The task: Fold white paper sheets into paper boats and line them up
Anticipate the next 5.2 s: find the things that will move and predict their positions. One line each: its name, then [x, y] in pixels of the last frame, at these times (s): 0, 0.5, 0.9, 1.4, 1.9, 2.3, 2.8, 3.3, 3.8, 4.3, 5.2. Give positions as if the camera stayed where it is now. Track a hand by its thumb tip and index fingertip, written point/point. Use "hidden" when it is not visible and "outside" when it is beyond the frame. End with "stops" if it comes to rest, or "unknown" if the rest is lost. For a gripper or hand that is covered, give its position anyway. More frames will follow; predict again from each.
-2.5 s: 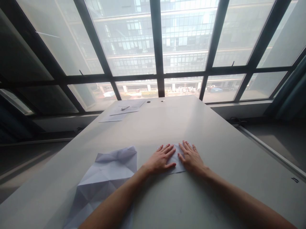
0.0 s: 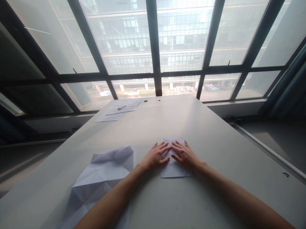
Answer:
left hand: [169, 159]/[172, 147] [170, 159]/[172, 147] [169, 159]/[172, 146] [170, 159]/[171, 146] [171, 160]/[169, 144] [172, 161]/[171, 145] [172, 162]/[173, 147] [172, 161]/[172, 146] [172, 160]/[173, 146] [172, 157]/[171, 143] [167, 152]/[169, 149]
right hand: [172, 156]/[169, 146] [173, 154]/[170, 144] [173, 154]/[172, 143] [175, 150]/[176, 139] [174, 154]/[172, 144] [182, 145]/[182, 137] [178, 145]/[181, 132] [176, 150]/[175, 138] [174, 152]/[174, 142] [174, 152]/[173, 141] [176, 151]/[173, 150]

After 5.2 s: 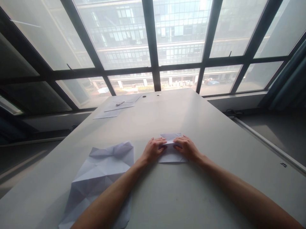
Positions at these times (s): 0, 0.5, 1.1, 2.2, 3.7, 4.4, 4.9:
left hand: [167, 147]/[168, 143] [158, 137]/[158, 131] [171, 151]/[171, 141] unknown
right hand: [175, 146]/[173, 144] [177, 139]/[179, 131] [173, 148]/[171, 139] [173, 150]/[170, 140] [173, 152]/[171, 140] [173, 151]/[174, 137] [174, 151]/[173, 140]

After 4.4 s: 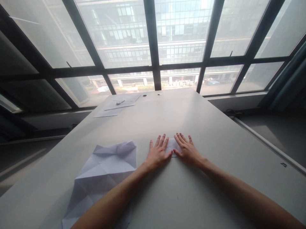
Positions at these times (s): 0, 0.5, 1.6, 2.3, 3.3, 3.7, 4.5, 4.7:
small folded white paper sheet: [172, 148] [172, 148] [174, 142] [171, 147] [173, 150] [172, 151] [173, 155] [172, 155]
left hand: [172, 151]/[169, 138] [174, 155]/[172, 142] [164, 144]/[167, 141] [170, 152]/[171, 143] stops
right hand: [174, 150]/[175, 136] [175, 150]/[174, 139] [184, 136]/[182, 135] [178, 148]/[174, 148] [184, 135]/[180, 141] [176, 145]/[178, 152] [180, 137]/[175, 144] [182, 141]/[178, 149]

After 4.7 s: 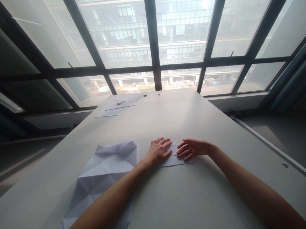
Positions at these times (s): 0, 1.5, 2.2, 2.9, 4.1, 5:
right hand: [183, 141]/[179, 149] [180, 145]/[174, 146] [178, 147]/[175, 146] [179, 146]/[177, 147] [181, 143]/[178, 135] [184, 138]/[182, 133]

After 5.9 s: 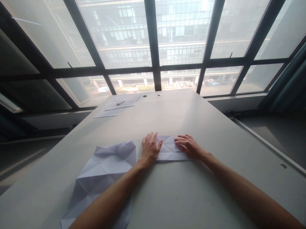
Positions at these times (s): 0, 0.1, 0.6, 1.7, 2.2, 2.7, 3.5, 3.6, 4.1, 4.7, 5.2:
small folded white paper sheet: [170, 149] [169, 149] [172, 150] [172, 153] [173, 155] [174, 155] [174, 156] [174, 156] [174, 156] [173, 155] [172, 146]
left hand: [161, 141]/[159, 134] [161, 141]/[157, 134] [170, 148]/[174, 145] [172, 154]/[175, 149] [170, 150]/[174, 147] [167, 150]/[177, 149] [170, 155]/[175, 149] [170, 156]/[175, 144] [169, 152]/[175, 147] [170, 154]/[173, 153] [170, 150]/[172, 147]

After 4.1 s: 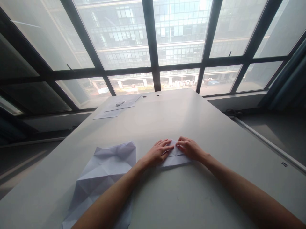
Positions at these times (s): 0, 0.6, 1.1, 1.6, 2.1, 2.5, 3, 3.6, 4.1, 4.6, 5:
small folded white paper sheet: [174, 156] [173, 155] [172, 146] [171, 146] [172, 145] [171, 146] [171, 143] stops
left hand: [169, 152]/[175, 147] [171, 154]/[173, 153] [170, 150]/[172, 147] [169, 148]/[171, 148] [164, 145]/[169, 142] [165, 144]/[168, 143] [171, 150]/[174, 145] [174, 152]/[173, 140] [172, 152]/[173, 142] [171, 150]/[172, 140] [169, 147]/[172, 142]
right hand: [179, 146]/[177, 148] [178, 147]/[176, 150] [178, 146]/[173, 144] [177, 150]/[174, 148] [181, 141]/[178, 140] [180, 142]/[178, 141] [181, 141]/[181, 144] [174, 149]/[171, 139] [175, 146]/[174, 138] stops

